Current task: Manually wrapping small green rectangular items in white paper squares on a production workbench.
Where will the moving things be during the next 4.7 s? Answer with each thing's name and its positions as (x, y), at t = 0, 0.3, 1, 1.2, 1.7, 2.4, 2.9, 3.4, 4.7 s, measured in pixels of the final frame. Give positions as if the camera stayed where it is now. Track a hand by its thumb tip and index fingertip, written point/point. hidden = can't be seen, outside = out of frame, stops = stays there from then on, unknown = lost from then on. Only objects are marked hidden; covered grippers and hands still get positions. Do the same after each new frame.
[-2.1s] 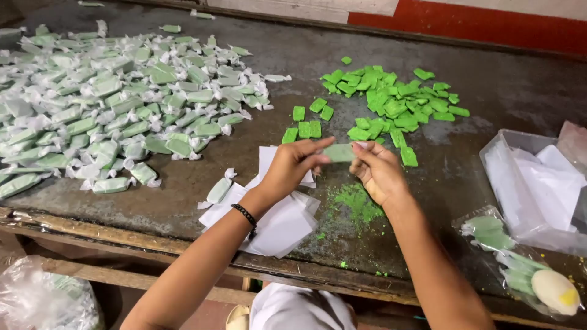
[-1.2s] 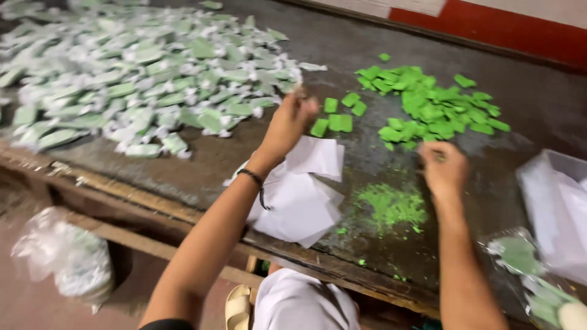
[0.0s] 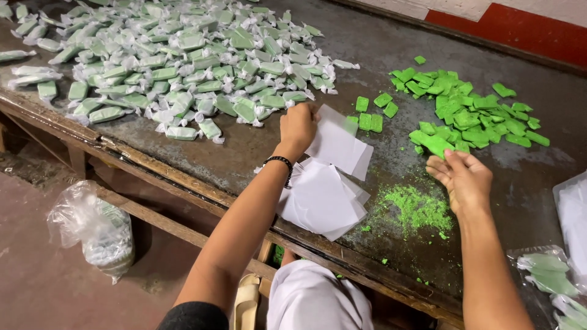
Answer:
green rectangular candy: (437, 147) (386, 149) (386, 155) (400, 149) (393, 153) (404, 151) (403, 155) hidden hidden
white paper square: (332, 136) (369, 143) (393, 144) (397, 147) (393, 146) (404, 150) (403, 155) hidden hidden
white paper square: hidden hidden hidden hidden hidden hidden (331, 148) (331, 148) (383, 140)
left hand: (308, 117)/(311, 124) (359, 127)/(361, 130) (383, 146)/(384, 126) (365, 141)/(379, 95) (394, 153)/(386, 145) (391, 154)/(396, 136) (388, 148)/(387, 162) (343, 104)/(327, 105) (380, 143)/(375, 135)
right hand: (446, 155)/(444, 153) (402, 152)/(404, 153) (402, 162)/(404, 156) (417, 160)/(421, 153) (402, 161)/(420, 131) (426, 152)/(426, 153) (427, 152)/(431, 156) (436, 160)/(435, 152) (402, 149)/(411, 135)

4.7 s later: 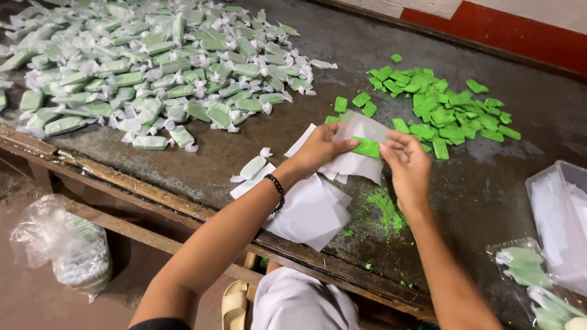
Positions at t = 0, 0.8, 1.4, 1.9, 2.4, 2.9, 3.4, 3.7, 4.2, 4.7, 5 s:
green rectangular candy: (366, 147) (353, 136) (365, 152) (370, 157) (371, 155) (378, 164) (385, 153) (388, 152) hidden hidden hidden
white paper square: (360, 144) (345, 132) (360, 149) (361, 159) (365, 152) (364, 163) (372, 155) (372, 155) hidden hidden hidden
white paper square: hidden (392, 156) (369, 184) (369, 184) (369, 184) (369, 184) (369, 184) (369, 184) (373, 177) (350, 145) (341, 146)
left hand: (360, 143)/(355, 135) (348, 135)/(343, 134) (360, 149)/(360, 145) (363, 158)/(370, 148) (374, 161)/(368, 153) (373, 158)/(374, 153) (371, 164)/(378, 143) (371, 145)/(360, 167) (328, 105)/(317, 91) (345, 136)/(340, 136) (349, 132)/(349, 130)
right hand: (382, 147)/(391, 134) (402, 145)/(400, 149) (369, 154)/(372, 157) (378, 155)/(381, 157) (381, 156)/(382, 154) (392, 160)/(391, 156) (406, 150)/(405, 150) (411, 146)/(415, 151) (384, 166)/(401, 163) (389, 151)/(389, 129) (393, 145)/(387, 136)

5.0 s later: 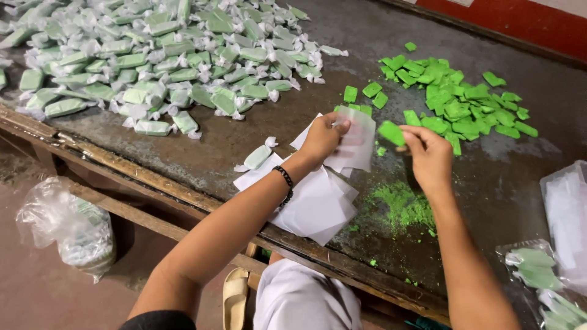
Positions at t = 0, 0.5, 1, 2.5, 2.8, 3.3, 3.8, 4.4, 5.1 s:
white paper square: (352, 138) (375, 145) (394, 149) (400, 158) hidden hidden hidden hidden hidden
green rectangular candy: (392, 133) (377, 143) (385, 150) (401, 158) hidden hidden hidden hidden hidden
green rectangular candy: hidden hidden hidden hidden hidden (362, 197) (373, 173) (400, 142) (393, 145)
white paper square: hidden hidden hidden (334, 147) (334, 147) (334, 147) (334, 147) (327, 141) (332, 134)
left hand: (360, 124)/(360, 121) (375, 142)/(369, 124) (382, 165)/(395, 148) (387, 167)/(378, 168) (351, 102)/(356, 82) (301, 128)/(297, 127) (314, 132)/(303, 130) (312, 130)/(304, 118) (313, 118)/(313, 120)
right hand: (407, 138)/(401, 128) (386, 147)/(390, 140) (401, 147)/(405, 144) (420, 146)/(433, 146) (421, 141)/(421, 140) (438, 152)/(439, 142) (388, 178)/(383, 174) (412, 150)/(414, 141) (405, 151)/(409, 144)

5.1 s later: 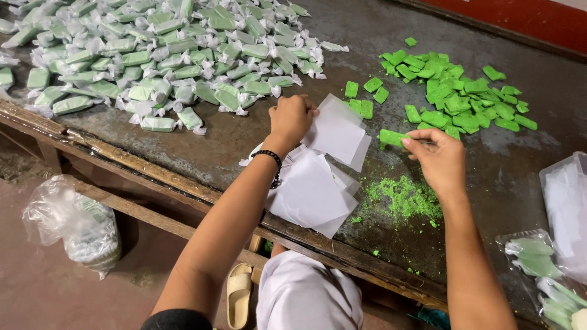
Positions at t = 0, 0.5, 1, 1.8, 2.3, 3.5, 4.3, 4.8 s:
green rectangular candy: (394, 138) (386, 131) (382, 137) (396, 135) (394, 140) (402, 139) (397, 139) (401, 145)
white paper square: (334, 126) (361, 126) (387, 133) (398, 131) (402, 130) (408, 137) (394, 137) (398, 142)
left hand: (314, 113)/(314, 115) (355, 115)/(360, 113) (375, 137)/(372, 116) (367, 113)/(365, 80) (381, 158)/(404, 115) (387, 154)/(398, 128) (382, 127)/(386, 141) (392, 150)/(382, 141)
right hand: (406, 144)/(410, 137) (406, 133)/(406, 130) (388, 141)/(414, 110) (405, 141)/(407, 135) (407, 145)/(407, 138) (420, 135)/(419, 135) (420, 137)/(426, 139) (414, 140)/(421, 145)

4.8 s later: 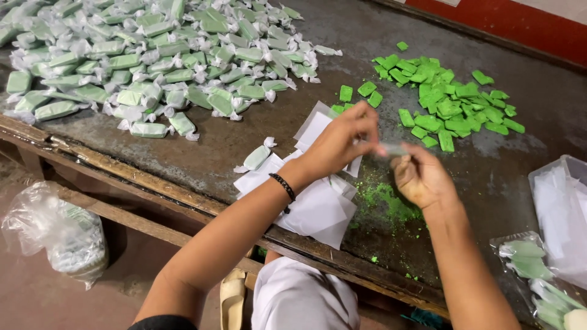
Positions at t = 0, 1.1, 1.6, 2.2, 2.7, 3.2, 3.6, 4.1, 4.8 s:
broken green candy: hidden (408, 142) (392, 189) stops
green rectangular candy: hidden hidden (414, 129) (366, 132) (369, 134) (375, 148) (362, 136) (378, 154) (385, 143)
white paper square: (318, 126) (321, 121) (326, 127) (358, 132) (370, 137) (376, 147) (363, 131) (376, 153) (386, 144)
left hand: (385, 154)/(375, 146) (297, 126)/(287, 118) (313, 123)/(306, 118) (359, 131)/(358, 127) (361, 133)/(360, 127) (377, 152)/(371, 145) (367, 133)/(357, 127) (371, 145)/(374, 138) (373, 154)/(384, 133)
right hand: (406, 144)/(412, 149) (427, 144)/(404, 136) (411, 142)/(417, 122) (377, 132)/(388, 123) (374, 143)/(377, 137) (376, 155)/(376, 147) (398, 139)/(400, 145) (387, 153)/(383, 143) (405, 139)/(399, 138)

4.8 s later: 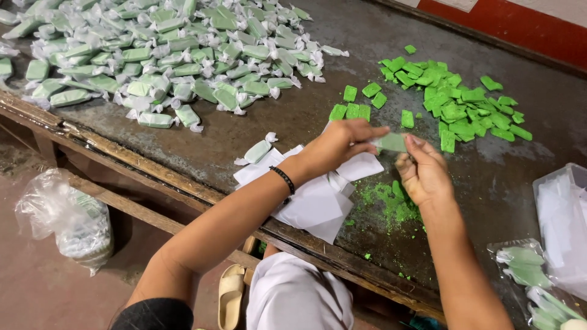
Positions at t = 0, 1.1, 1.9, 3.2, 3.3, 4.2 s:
green rectangular candy: hidden hidden (442, 149) (388, 133) stops
white paper square: hidden (351, 153) (351, 151) (371, 123) (388, 115) (387, 133)
left hand: (379, 152)/(391, 131) (335, 141)/(327, 136) (320, 133)/(329, 138) (364, 124)/(370, 116) (377, 133)/(381, 119) (379, 133)/(380, 122)
right hand: (412, 140)/(406, 138) (430, 156)/(437, 149) (441, 155)/(447, 140) (394, 140)/(398, 140) (390, 137)/(397, 139) (393, 138)/(399, 131)

